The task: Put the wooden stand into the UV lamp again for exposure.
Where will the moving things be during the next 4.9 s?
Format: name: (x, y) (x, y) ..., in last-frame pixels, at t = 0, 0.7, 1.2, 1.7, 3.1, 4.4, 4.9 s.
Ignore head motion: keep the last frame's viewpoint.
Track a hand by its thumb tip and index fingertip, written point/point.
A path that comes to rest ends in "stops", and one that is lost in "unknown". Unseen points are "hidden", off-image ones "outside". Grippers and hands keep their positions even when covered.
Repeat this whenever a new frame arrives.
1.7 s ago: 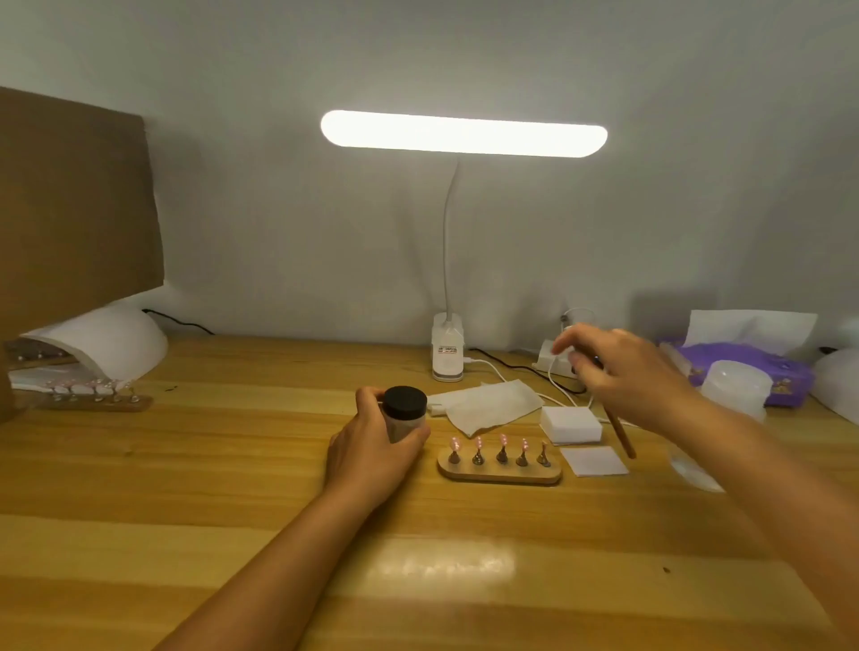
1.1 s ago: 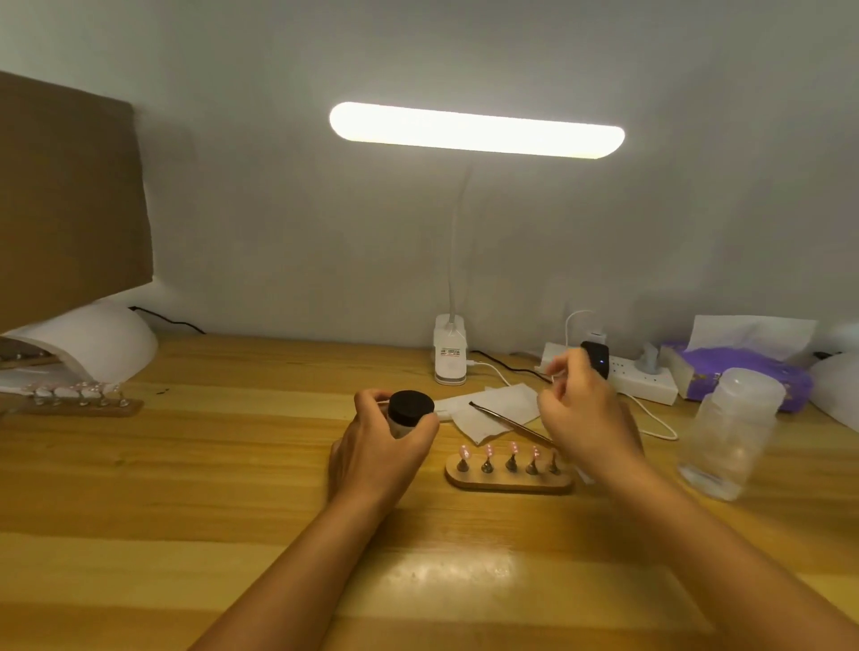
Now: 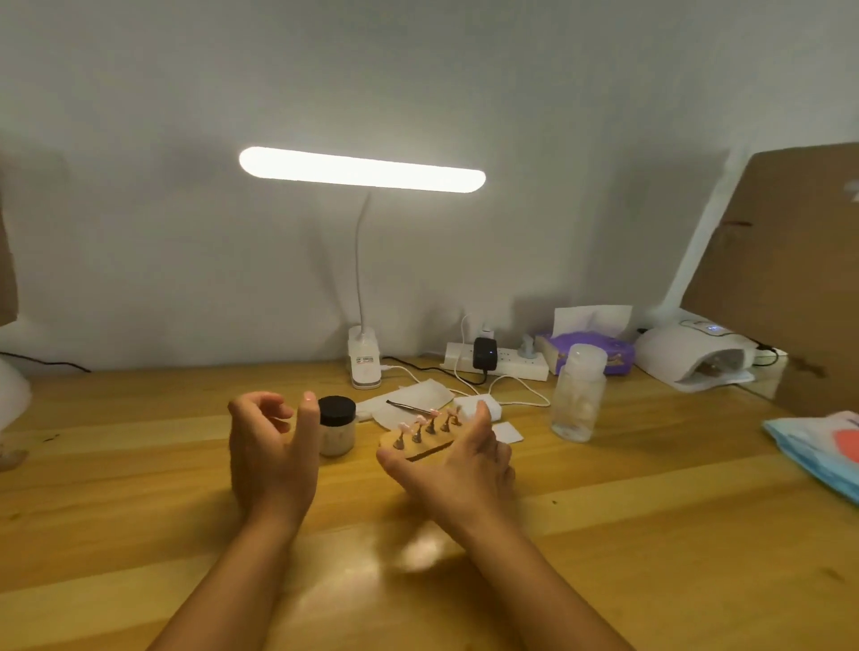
wooden stand with fake nails: (425, 438) (729, 387) (720, 379) (712, 385) (709, 378) (702, 375) (702, 375)
left hand: (311, 390)/(283, 399) (683, 461)/(652, 473) (653, 437)/(631, 456) (639, 430)/(629, 440) (636, 442)/(625, 460) (641, 436)/(627, 444) (639, 439)/(622, 454)
right hand: (378, 450)/(478, 392) (690, 392)/(750, 359) (688, 393)/(741, 356) (690, 399)/(719, 386) (717, 379)/(720, 373) (714, 378)/(746, 399) (706, 382)/(736, 403)

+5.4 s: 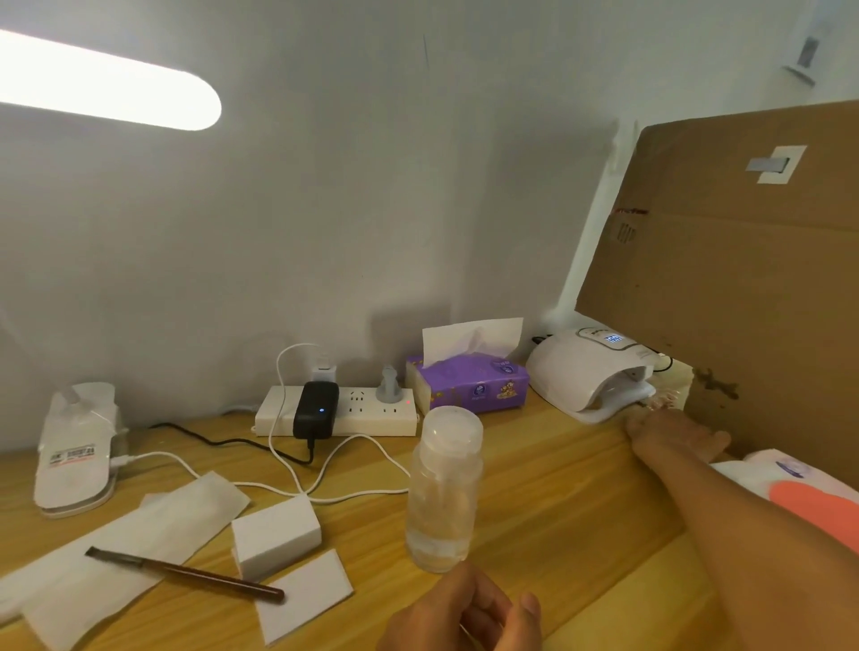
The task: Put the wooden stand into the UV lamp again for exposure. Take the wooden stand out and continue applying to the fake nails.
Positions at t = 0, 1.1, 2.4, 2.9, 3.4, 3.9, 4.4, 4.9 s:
left hand: (538, 586)/(510, 630) (557, 604)/(514, 634) (607, 583)/(535, 560) (603, 574)/(530, 569) outside unknown
right hand: (644, 410)/(662, 441) (593, 397)/(602, 410) (589, 350)/(593, 334) unknown

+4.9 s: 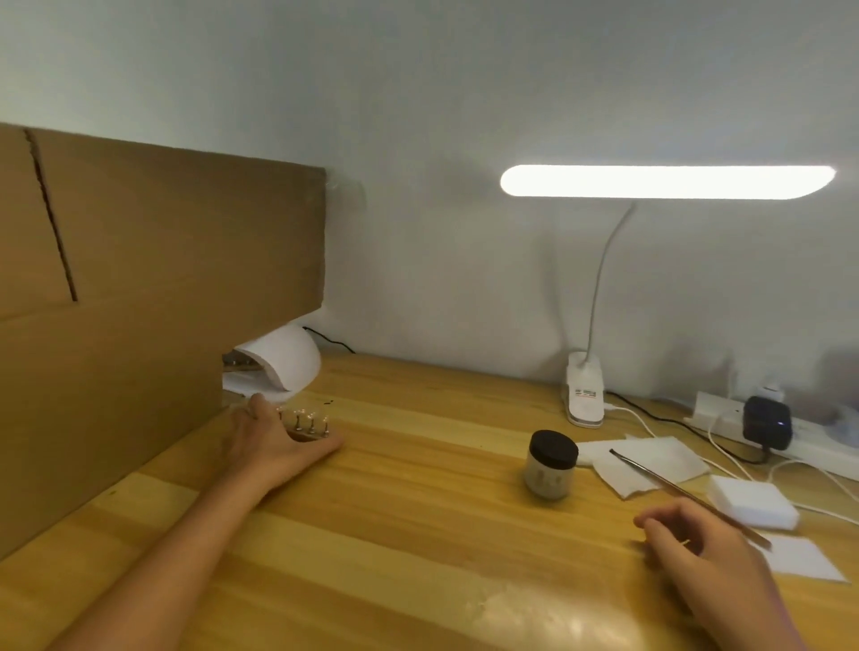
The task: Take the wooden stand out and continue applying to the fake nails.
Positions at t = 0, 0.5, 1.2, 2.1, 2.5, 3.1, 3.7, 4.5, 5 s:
rectangular wooden stand with fake nails: (298, 431) (654, 611) (639, 542) (663, 579) (657, 556) (657, 546) (658, 559) (648, 563) (647, 564)
pink fake nail on metal holder: hidden hidden (587, 514) (648, 514) (603, 513) (606, 521) (611, 536) (595, 532) (594, 532)
left hand: (345, 434)/(265, 400) outside/(644, 510) (601, 528)/(605, 482) (640, 555)/(623, 512) (628, 534)/(619, 497) (616, 530)/(618, 524) (630, 550)/(610, 530) (638, 557)/(614, 538) (626, 551)/(620, 537)
right hand: (635, 523)/(631, 525) (707, 507)/(675, 499) (702, 535)/(683, 507) (707, 533)/(680, 510) (687, 589)/(690, 493) (691, 563)/(692, 484) (689, 568)/(683, 496) (682, 572)/(666, 498) (664, 563)/(664, 504)

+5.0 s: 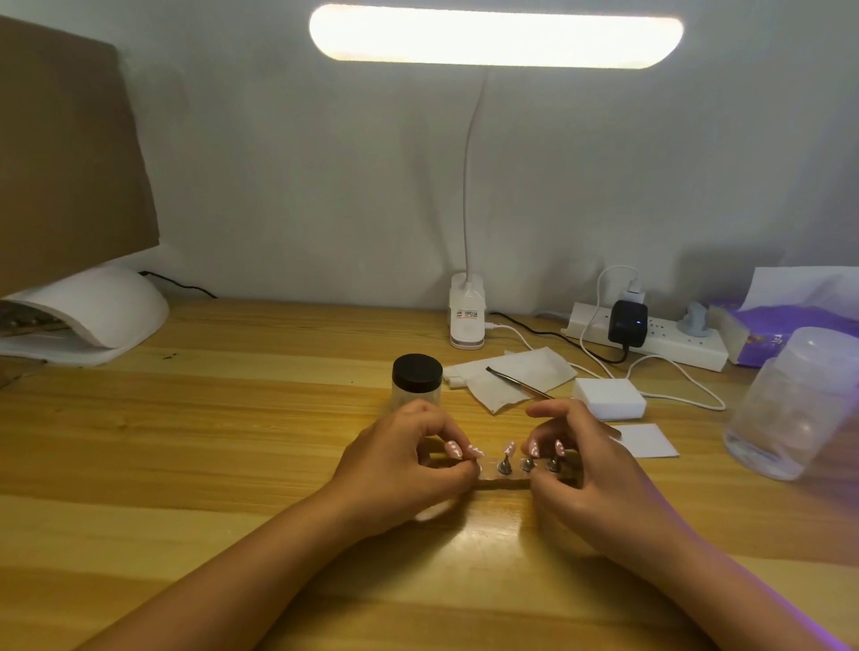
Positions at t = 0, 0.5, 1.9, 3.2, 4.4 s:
small translucent powder jar: (415, 396) (415, 396) (415, 396) (415, 396) (478, 452)
black jar lid: (416, 372) (416, 372) (416, 372) (416, 372) (510, 445)
left hand: (483, 466)/(478, 453) (490, 475)/(485, 457) (487, 473)/(480, 442) (482, 455)/(470, 407) (519, 482)/(489, 407)
right hand: (521, 470)/(522, 412) (503, 472)/(505, 466) (527, 465)/(529, 457) (541, 446)/(542, 439) (462, 511)/(504, 417)

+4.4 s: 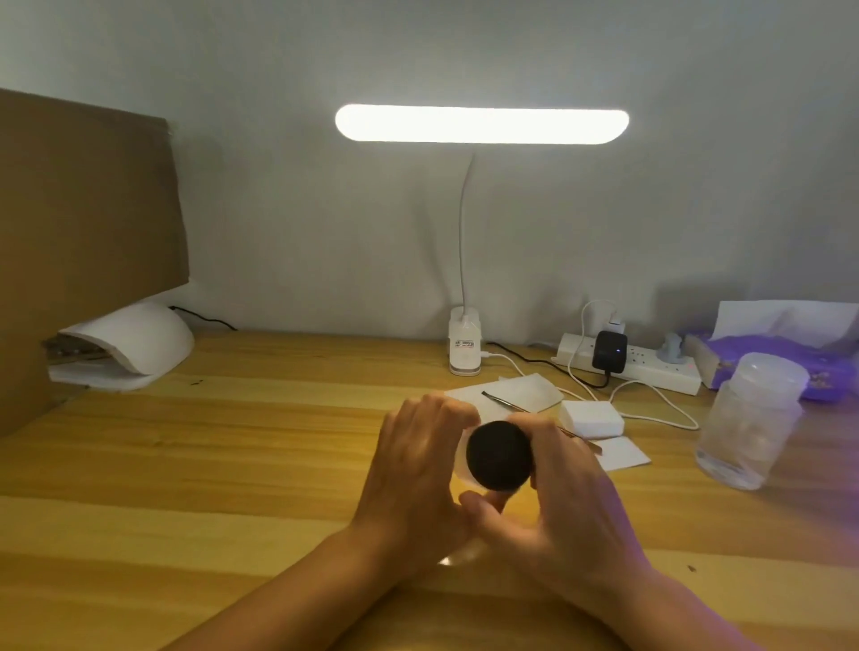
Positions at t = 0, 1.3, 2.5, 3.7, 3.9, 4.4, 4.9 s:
brown-handled nail brush: (517, 408) (517, 408) (550, 360) (514, 410) (514, 412) (517, 401) (552, 426)
small translucent powder jar: (470, 456) (415, 418) (446, 432) (454, 435) (454, 435) (441, 425) (398, 411)
black jar lid: (499, 455) (605, 449) (620, 447) stops
left hand: (507, 487)/(480, 420) (446, 431)/(403, 393) (484, 459)/(433, 408) (488, 466)/(446, 411) (488, 465)/(447, 411) (474, 445)/(433, 402) (424, 418)/(396, 393)
right hand: (456, 504)/(492, 428) (577, 436)/(581, 429) (578, 343)/(553, 354) (504, 403)/(503, 410) (503, 404)/(501, 410) (517, 380)/(509, 396) (542, 409)/(553, 427)

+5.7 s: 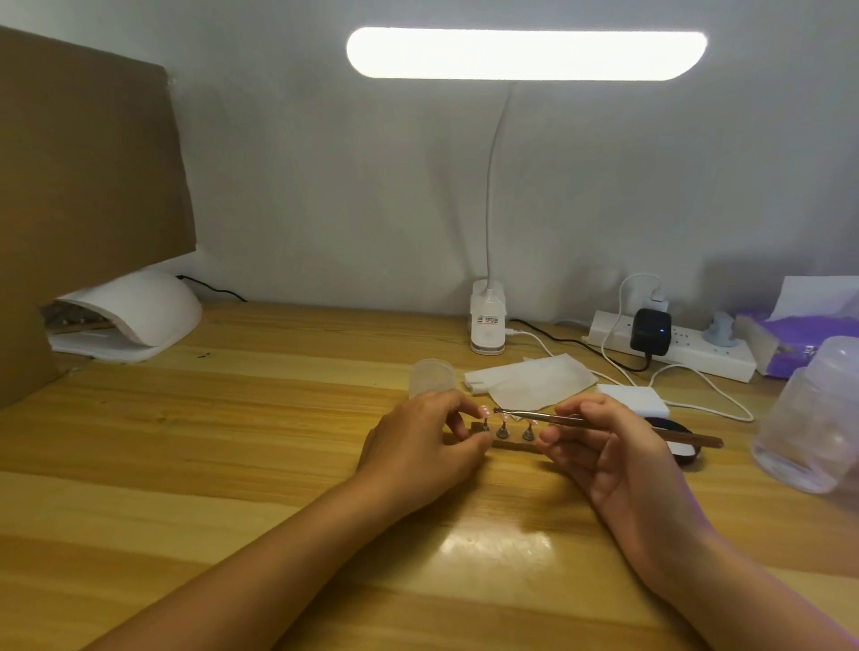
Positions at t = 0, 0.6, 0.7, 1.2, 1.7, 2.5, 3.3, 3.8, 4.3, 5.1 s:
brown-handled nail brush: (607, 427) (602, 428) (609, 429) (625, 450) (634, 462) (631, 464) (613, 471) (621, 465) stops
pink fake nail on metal holder: (485, 419) (485, 419) (484, 421) (502, 449) stops
left hand: (497, 431)/(491, 408) (493, 425)/(487, 423) (492, 429)/(486, 421) (498, 463)/(503, 454) (499, 465)/(501, 461) (501, 466)/(502, 462) (504, 466)/(498, 461) (504, 466)/(496, 464) (507, 465)/(500, 461) (507, 466)/(499, 457)
right hand: (577, 406)/(553, 409) (581, 398)/(540, 407) (588, 398)/(545, 409) (548, 424)/(555, 441) (540, 431)/(557, 446) (534, 434)/(552, 452) (520, 437)/(538, 452) (527, 428)/(546, 446) stops

